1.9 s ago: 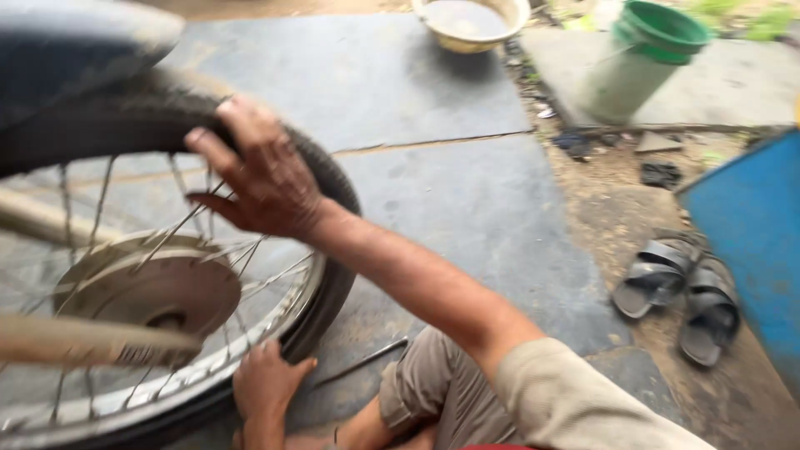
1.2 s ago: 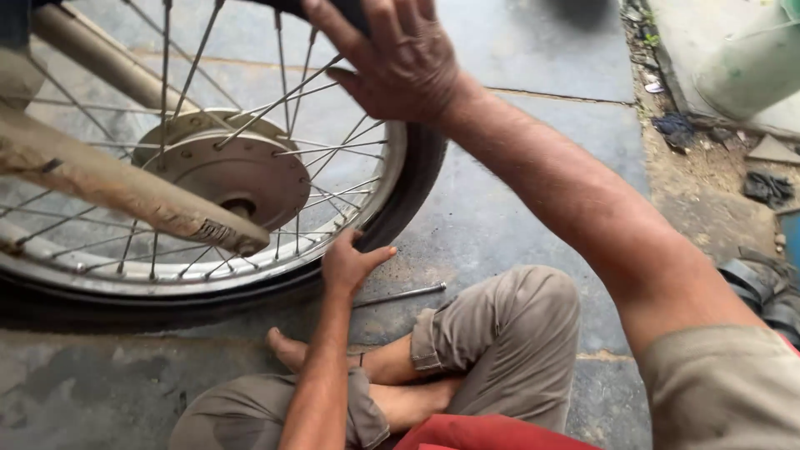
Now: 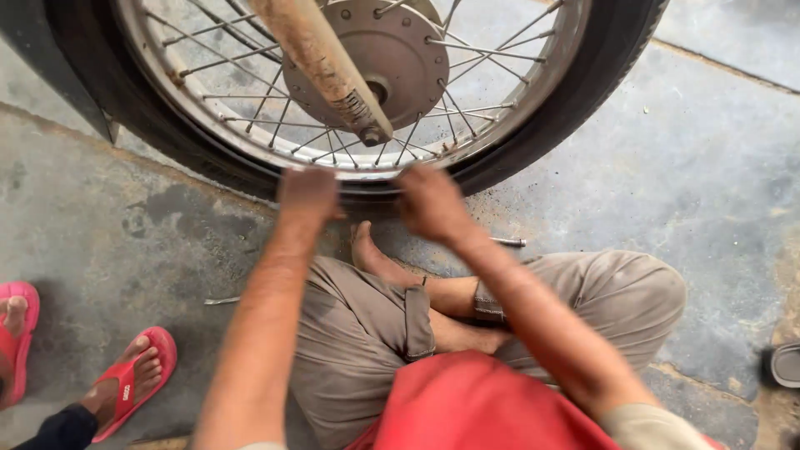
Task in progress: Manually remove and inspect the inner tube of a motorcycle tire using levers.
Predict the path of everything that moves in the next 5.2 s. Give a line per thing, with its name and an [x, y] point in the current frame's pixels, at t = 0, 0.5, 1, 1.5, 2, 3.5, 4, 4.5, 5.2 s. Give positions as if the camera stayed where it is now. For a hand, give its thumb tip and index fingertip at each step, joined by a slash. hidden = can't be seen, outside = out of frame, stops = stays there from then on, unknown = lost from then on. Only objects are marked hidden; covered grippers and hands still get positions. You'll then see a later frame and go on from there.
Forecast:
black rubber inner tube: [445, 158] [445, 158] [445, 158] [445, 158] [452, 151] [475, 108] [514, 111] [494, 76] [538, 144]
spoked motorcycle wheel with tire: [369, 63] [361, 67] [365, 62] [375, 62] [369, 69] [377, 48] [394, 22] [392, 45] [383, 46]
left hand: [348, 222]/[334, 196] [331, 226]/[315, 195] [343, 221]/[322, 188] [446, 174]/[433, 172] [410, 172]/[397, 180] [421, 205]/[396, 171] [400, 194]/[382, 146] [417, 187]/[413, 185] [483, 252]/[474, 173]
right hand: [406, 195]/[400, 177] [359, 225]/[365, 202] [388, 210]/[384, 201] [510, 173]/[501, 169] [503, 162]/[503, 161] [497, 154]/[508, 127] [611, 29]/outside outside [582, 72]/[601, 49]

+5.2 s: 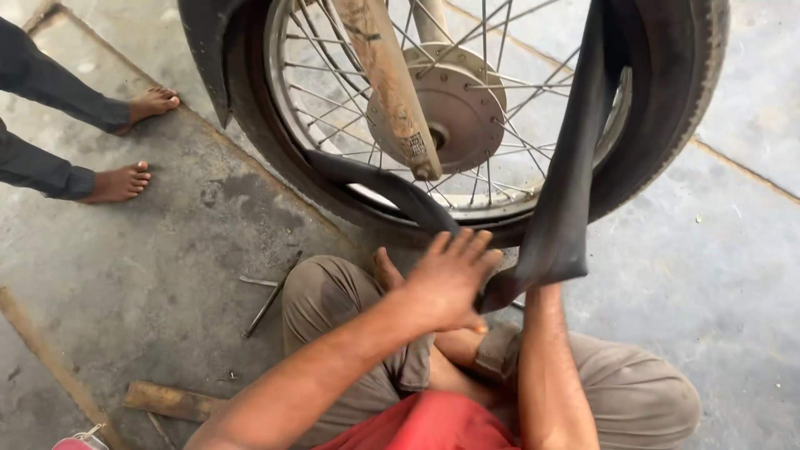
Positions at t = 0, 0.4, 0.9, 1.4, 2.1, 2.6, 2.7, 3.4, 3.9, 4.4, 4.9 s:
black rubber inner tube: [550, 231] [556, 176] [506, 171] [526, 238] [584, 143] stops
spoked motorcycle wheel with tire: [440, 112] [446, 113] [431, 103] [437, 107] [442, 112] [439, 117] [447, 130] [435, 119] [437, 134] [437, 139] [438, 123]
left hand: [479, 316]/[489, 241] [402, 233]/[378, 178] [454, 221]/[457, 221] [390, 446]/[343, 436] [367, 271]/[346, 236] [375, 243]/[364, 195] [364, 242]/[365, 194] [343, 219]/[352, 197] [352, 208]/[375, 178] [359, 201]/[376, 183] [361, 199]/[374, 180]
right hand: [614, 178]/[639, 162] [619, 162]/[628, 146] [626, 43]/outside unknown

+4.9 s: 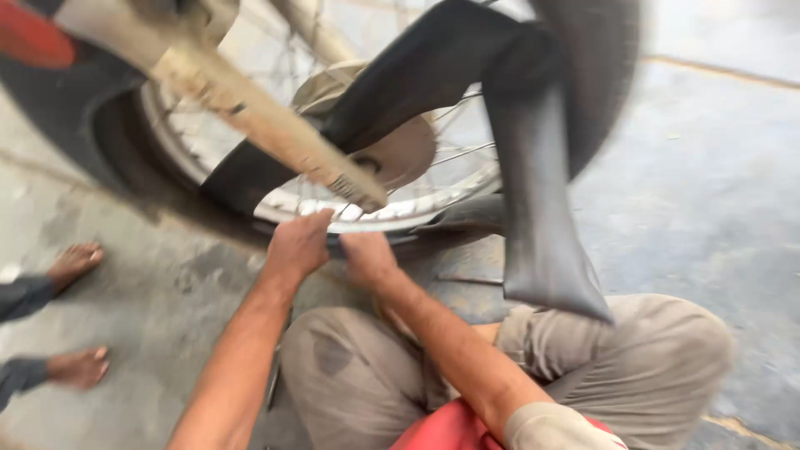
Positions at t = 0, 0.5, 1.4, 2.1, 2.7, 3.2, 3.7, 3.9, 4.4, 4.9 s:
black rubber inner tube: [506, 94] [459, 69] hidden [491, 85] stops
spoked motorcycle wheel with tire: [369, 131] [365, 120] [365, 120] [354, 131] [364, 123] [357, 115] [370, 122] [365, 123] [374, 115] [375, 125]
left hand: [323, 238]/[327, 215] [297, 157]/[278, 118] unknown
right hand: [352, 253]/[350, 242] [502, 272]/[543, 245] [584, 174]/[622, 162] [667, 24]/[666, 57] [460, 246]/[449, 229] [449, 233]/[449, 233] [448, 226]/[427, 190] [447, 230]/[428, 192] [455, 223]/[450, 219] [456, 228]/[435, 193]

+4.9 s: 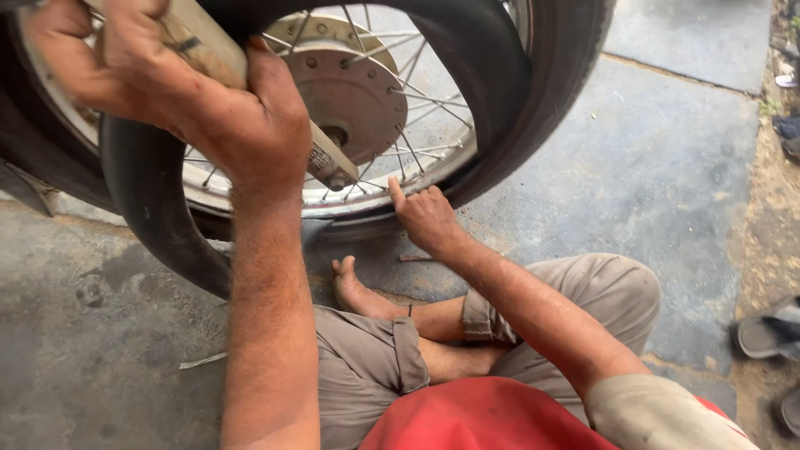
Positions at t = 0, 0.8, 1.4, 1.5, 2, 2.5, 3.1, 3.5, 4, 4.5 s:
spoked motorcycle wheel with tire: [335, 100] [315, 101] [320, 99] [320, 97] [315, 99] [316, 103] [332, 98] [333, 105] [331, 93] [328, 107]
left hand: [240, 46]/[146, 9] [398, 196]/[392, 168] [389, 198]/[393, 176] [389, 199]/[391, 176] [399, 200]/[392, 183] [401, 195]/[398, 181] [408, 188]/[398, 174] [403, 200]/[406, 169] [398, 215]/[403, 176] [412, 241]/[404, 215]
right hand: [417, 206]/[396, 172] [412, 210]/[413, 208] [414, 214]/[411, 209] [413, 215]/[414, 216] [413, 215]/[413, 213] [416, 213]/[416, 210] [419, 210]/[422, 212] [421, 206]/[426, 208] [421, 207]/[424, 203] [415, 227]/[419, 217]

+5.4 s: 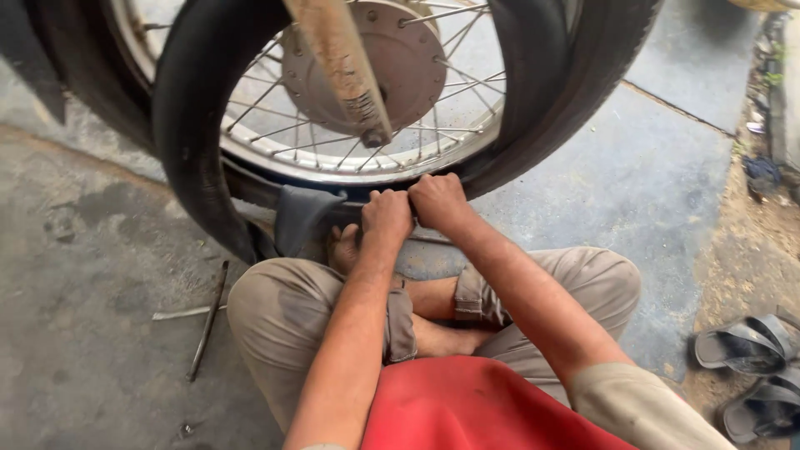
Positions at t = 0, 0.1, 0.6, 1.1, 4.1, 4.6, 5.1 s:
black rubber inner tube: [194, 112] [194, 112] [193, 105] [210, 100] [461, 241] [429, 266] [405, 265]
spoked motorcycle wheel with tire: [365, 65] [372, 69] [361, 62] [347, 71] [370, 124] stops
left hand: [403, 209]/[403, 204] [404, 212]/[403, 206] [318, 198]/[316, 186] [310, 222]/[305, 223] [67, 51]/[40, 49] [143, 48]/[108, 26] [215, 210]/[117, 197]
right hand: [428, 209]/[423, 200] [426, 211]/[424, 205] [425, 212]/[417, 206] [429, 215]/[416, 204] outside [557, 140]/[604, 100] [547, 231]/[541, 227]

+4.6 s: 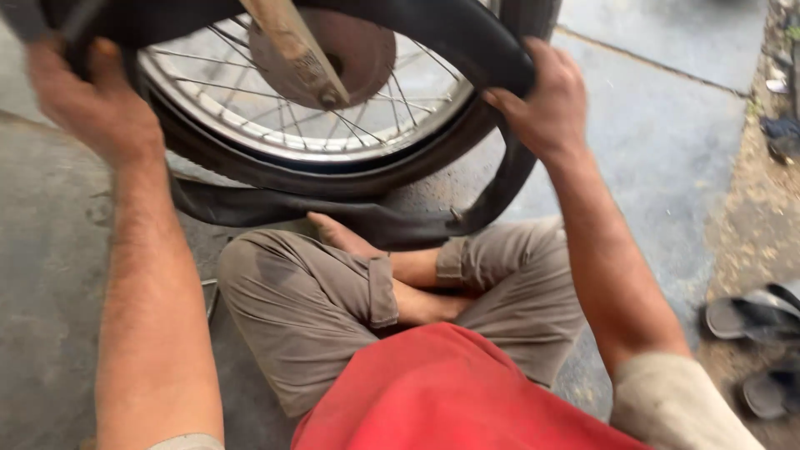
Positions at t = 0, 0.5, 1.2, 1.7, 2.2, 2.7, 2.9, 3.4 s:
black rubber inner tube: [375, 222] [375, 237] [375, 237] [374, 236] [368, 235] [366, 231] [365, 235] [355, 236]
steel tire lever: hidden hidden hidden hidden hidden [550, 206] [604, 186] [440, 193]
left hand: [113, 56]/[82, 40] [187, 188]/[103, 179] [306, 266]/[292, 265] [463, 229]/[443, 223] [440, 226]/[438, 224] [447, 225]/[442, 220] [446, 227]/[437, 223] [400, 252]/[393, 217]
right hand: [492, 97]/[524, 51] [530, 201]/[525, 198] [501, 219]/[497, 208] [511, 220]/[501, 206] [520, 217]/[517, 207] [593, 207]/[594, 201] [649, 202]/[655, 200] [438, 294]/[449, 283]

